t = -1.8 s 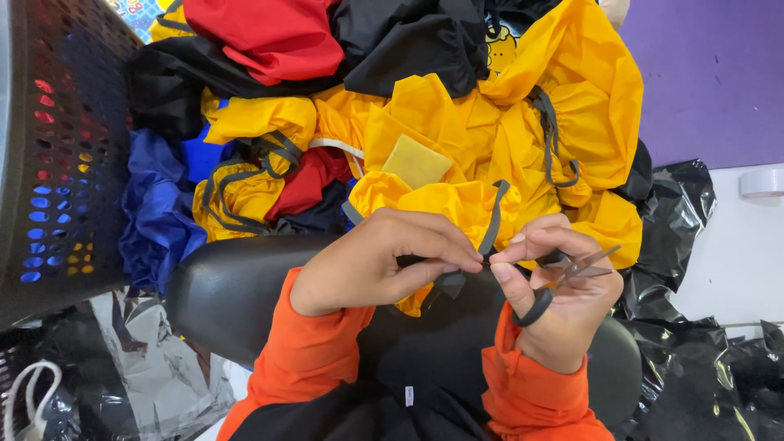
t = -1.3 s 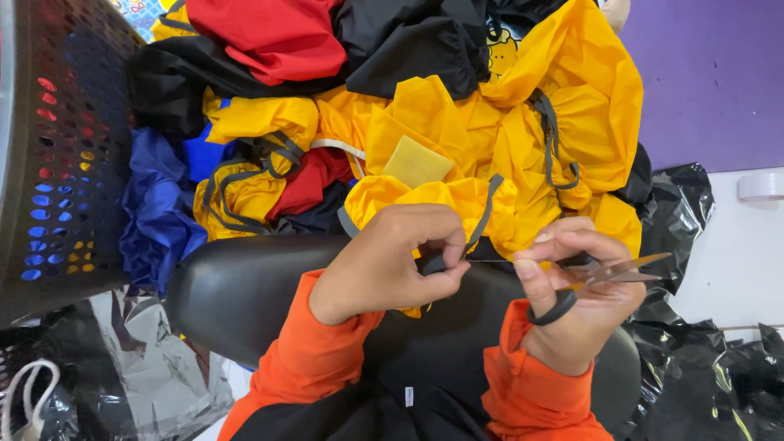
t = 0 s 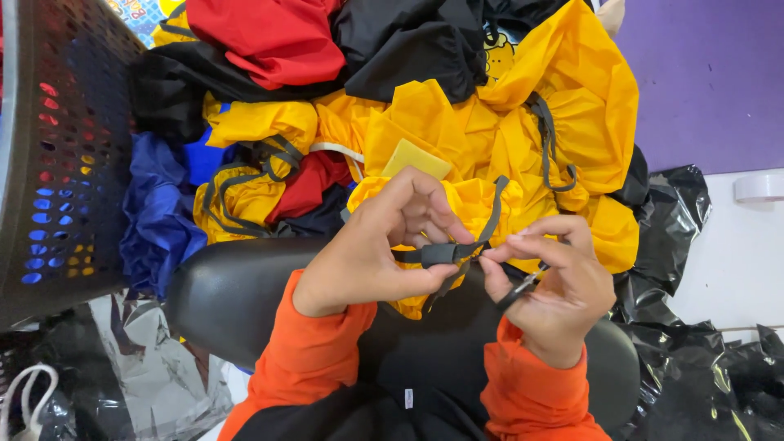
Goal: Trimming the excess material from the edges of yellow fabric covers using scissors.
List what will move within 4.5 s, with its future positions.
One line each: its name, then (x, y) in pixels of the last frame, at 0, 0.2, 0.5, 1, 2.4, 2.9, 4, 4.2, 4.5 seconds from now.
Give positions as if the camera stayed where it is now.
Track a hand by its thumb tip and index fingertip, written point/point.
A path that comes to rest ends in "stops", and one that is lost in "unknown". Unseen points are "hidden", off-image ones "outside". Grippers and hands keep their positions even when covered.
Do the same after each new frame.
black-handled scissors: (527, 281) (552, 288) (525, 284) (698, 238) (578, 272) (599, 272) (478, 273) stops
yellow fabric cover with gray trim: (441, 223) (438, 223) (440, 224) (431, 230) (431, 222) (464, 230) (410, 177) stops
left hand: (444, 276)/(438, 217) (439, 273)/(430, 216) (441, 276)/(432, 219) (429, 270)/(417, 217) (452, 282)/(433, 229) (433, 275)/(461, 228) (453, 231)/(456, 180) (453, 229)/(454, 179) (459, 235)/(460, 184)
right hand: (487, 265)/(514, 242) (500, 263)/(532, 239) (481, 269)/(503, 245) (660, 214)/(705, 208) (528, 309)/(511, 254) (534, 257)/(573, 231) (442, 296)/(468, 277) (440, 299)/(470, 280) (438, 293)/(476, 283)

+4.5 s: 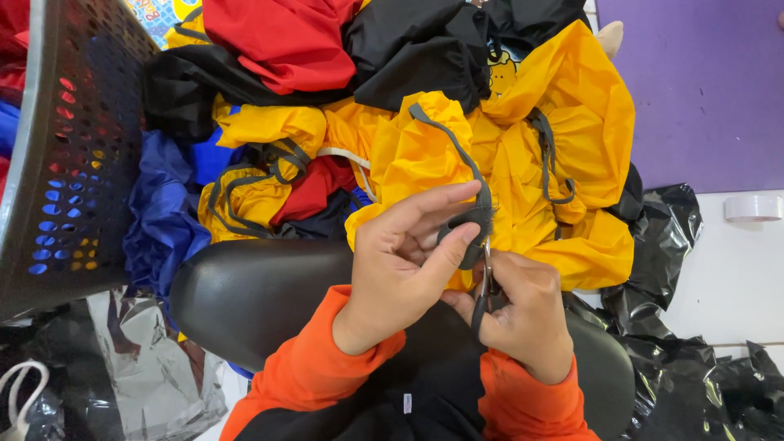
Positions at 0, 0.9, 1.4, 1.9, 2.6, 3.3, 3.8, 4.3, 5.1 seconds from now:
black-handled scissors: (486, 277) (490, 268) (496, 264) (496, 264) (499, 266) (511, 296) (512, 295) (496, 281) (521, 311)
yellow fabric cover with gray trim: (423, 181) (423, 184) (424, 183) (426, 183) (428, 183) (454, 193) (449, 194) (441, 199) (468, 222)
left hand: (467, 241)/(469, 192) (479, 247)/(480, 200) (488, 248)/(488, 206) (487, 251)/(487, 205) (487, 256)/(489, 207) (477, 263)/(490, 208) (483, 268)/(494, 215) (481, 260)/(491, 212) (463, 271)/(484, 204)
right hand: (443, 298)/(480, 289) (467, 280)/(478, 263) (472, 277)/(485, 271) (475, 277)/(483, 268) (482, 274)/(487, 257) (501, 345)/(477, 319) (508, 340)/(477, 315) (463, 304)/(481, 290) (518, 360)/(495, 338)

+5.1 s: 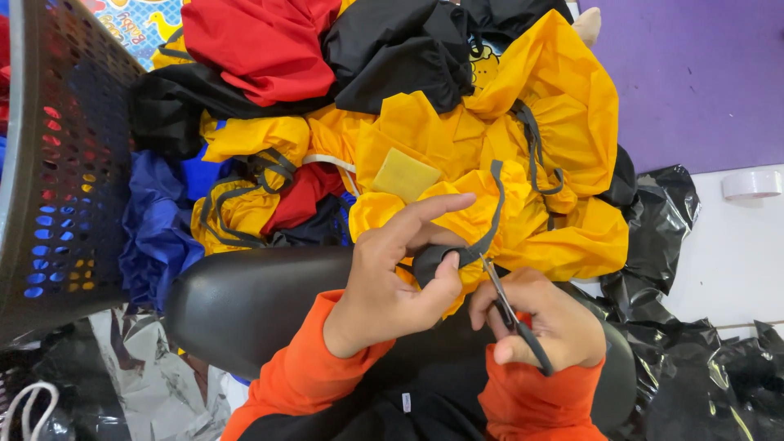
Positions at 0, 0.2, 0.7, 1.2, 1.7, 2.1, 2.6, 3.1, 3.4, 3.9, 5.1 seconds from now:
black-handled scissors: (506, 306) (502, 311) (545, 283) (538, 289) (574, 297) (561, 285) (507, 308) (491, 282) (490, 280) (488, 277) (479, 262)
yellow fabric cover with gray trim: (447, 220) (450, 227) (449, 234) (438, 236) (444, 224) (442, 217) (437, 216) (424, 216) (423, 216) (419, 217) (416, 219)
left hand: (446, 269)/(461, 202) (450, 277)/(467, 206) (453, 285)/(478, 215) (457, 283)/(491, 214) (447, 256)/(481, 232) (459, 265)/(476, 228) (458, 271)/(476, 226) (451, 269)/(470, 226) (451, 266)/(467, 223) (451, 268)/(468, 223) (448, 256)/(457, 216)
right hand: (502, 356)/(484, 334) (504, 365)/(484, 342) (518, 320)/(500, 298) (487, 284)/(489, 274) (514, 293)/(519, 286) (528, 318)/(508, 292) (487, 347)/(489, 324) (466, 316)/(494, 297) (469, 310)/(491, 288) (471, 301)/(494, 283) (471, 279)/(484, 259)

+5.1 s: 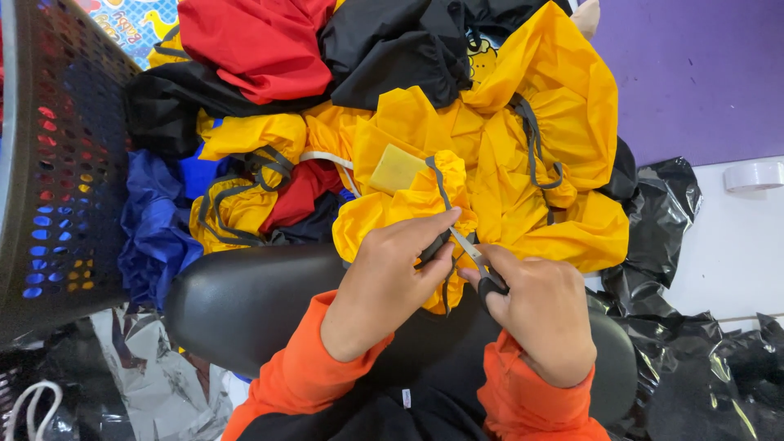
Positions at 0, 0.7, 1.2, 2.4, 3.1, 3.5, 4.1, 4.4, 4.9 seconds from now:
black-handled scissors: (479, 260) (485, 261) (483, 262) (487, 267) (480, 264) (535, 249) (575, 248) (537, 272) (513, 284)
yellow fabric cover with gray trim: (413, 217) (418, 216) (418, 219) (419, 219) (413, 220) (421, 224) (436, 222) (438, 232) (438, 236)
left hand: (445, 254)/(455, 213) (440, 261)/(466, 219) (444, 256)/(462, 225) (446, 262)/(458, 226) (443, 252)/(455, 226) (443, 257)/(452, 192) (443, 271)/(459, 241) (454, 279)/(461, 255) (441, 287)/(445, 272)
right hand: (471, 277)/(484, 256) (461, 301)/(490, 269) (463, 288)/(484, 262) (469, 288)/(487, 268) (468, 284)/(484, 263) (489, 254)/(505, 237) (536, 225)/(537, 227) (489, 295)/(510, 247) (477, 317)/(486, 256)

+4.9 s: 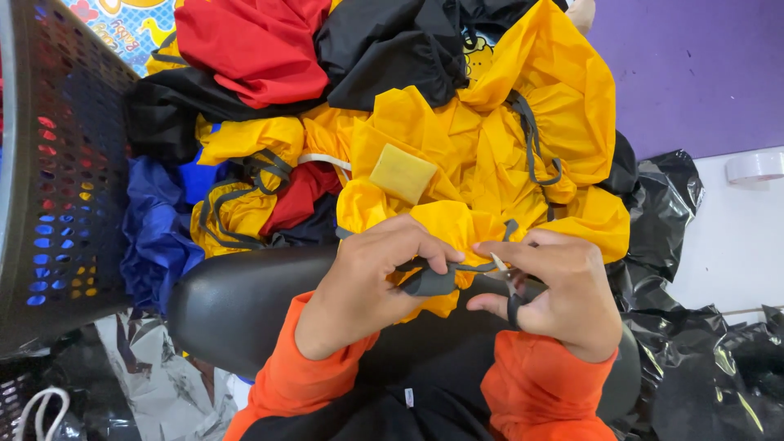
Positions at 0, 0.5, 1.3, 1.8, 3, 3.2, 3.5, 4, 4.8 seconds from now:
black-handled scissors: (508, 282) (495, 275) (494, 281) (488, 285) (486, 288) (484, 288) (484, 289) (504, 276) (599, 286)
yellow fabric cover with gray trim: (431, 235) (429, 236) (425, 236) (421, 236) (414, 237) (411, 238) (411, 239) (416, 237) (463, 225)
left hand: (435, 286)/(438, 271) (440, 275)/(441, 257) (433, 274)/(431, 268) (433, 279)/(436, 275) (431, 282)/(431, 281) (429, 282)/(437, 283) (430, 284)/(437, 285) (440, 277)/(444, 274) (449, 278)/(444, 290)
right hand: (473, 315)/(481, 254) (477, 293)/(476, 243) (463, 320)/(475, 260) (464, 312)/(465, 261) (460, 324)/(466, 275) (456, 331)/(462, 271) (458, 330)/(471, 283) (474, 293)/(482, 259) (544, 245)/(570, 241)

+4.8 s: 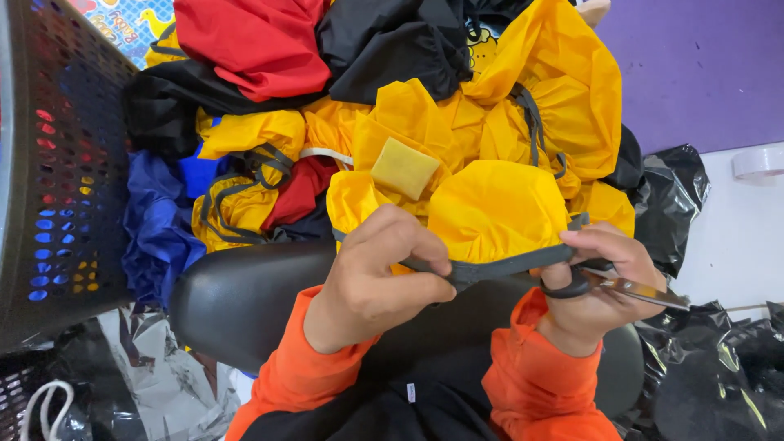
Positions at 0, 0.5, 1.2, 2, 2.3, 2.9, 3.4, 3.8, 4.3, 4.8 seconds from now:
black-handled scissors: (603, 283) (537, 276) (549, 278) (537, 310) (506, 299) (497, 292) (500, 291) (497, 285) (492, 275) (494, 272)
yellow fabric cover with gray trim: (466, 220) (439, 226) (458, 222) (423, 235) (415, 233) (407, 231) (410, 222) (408, 224) (402, 225) (401, 226)
left hand: (452, 274)/(447, 286) (461, 266)/(444, 300) (467, 270)/(446, 241) (446, 289)/(453, 262) (438, 280)/(444, 263) (450, 272)/(436, 266) (442, 266)/(441, 253) (444, 270)/(444, 257) (440, 260)/(442, 253) (444, 249)/(447, 251)
right hand: (548, 241)/(574, 237) (505, 266)/(508, 257) (489, 262)/(511, 261) (486, 357)/(491, 265) (476, 325)/(502, 283) (474, 320)/(489, 289) (475, 322)/(492, 288) (471, 314)/(492, 285) (470, 296)/(487, 267) (469, 281)/(485, 262)

